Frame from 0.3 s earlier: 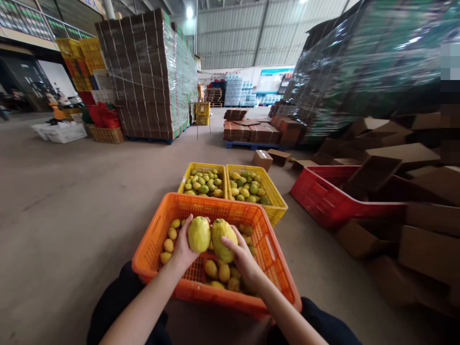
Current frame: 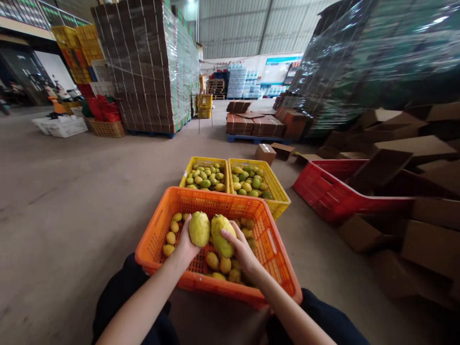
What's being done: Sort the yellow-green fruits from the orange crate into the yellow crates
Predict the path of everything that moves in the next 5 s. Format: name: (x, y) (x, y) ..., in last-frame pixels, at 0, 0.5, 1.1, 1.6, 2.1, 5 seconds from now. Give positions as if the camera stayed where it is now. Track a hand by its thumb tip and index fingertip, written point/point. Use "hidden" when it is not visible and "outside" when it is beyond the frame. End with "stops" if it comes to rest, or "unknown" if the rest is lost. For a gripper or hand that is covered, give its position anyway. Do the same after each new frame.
smaller pale yellow-green fruit: (199, 229) (202, 226) (204, 231) (201, 222) (210, 257) hidden
large bumpy yellow-green fruit: (223, 235) (223, 231) (230, 238) (232, 229) (258, 222) hidden
left hand: (191, 217)/(197, 217) (198, 210)/(202, 212) (202, 211)/(211, 216) (194, 209)/(205, 206) (212, 243)/(217, 250) (216, 267)/(218, 260)
right hand: (221, 229)/(221, 226) (224, 222)/(219, 221) (234, 217)/(225, 223) (241, 214)/(228, 216) (264, 212)/(252, 211) (284, 222)/(282, 219)

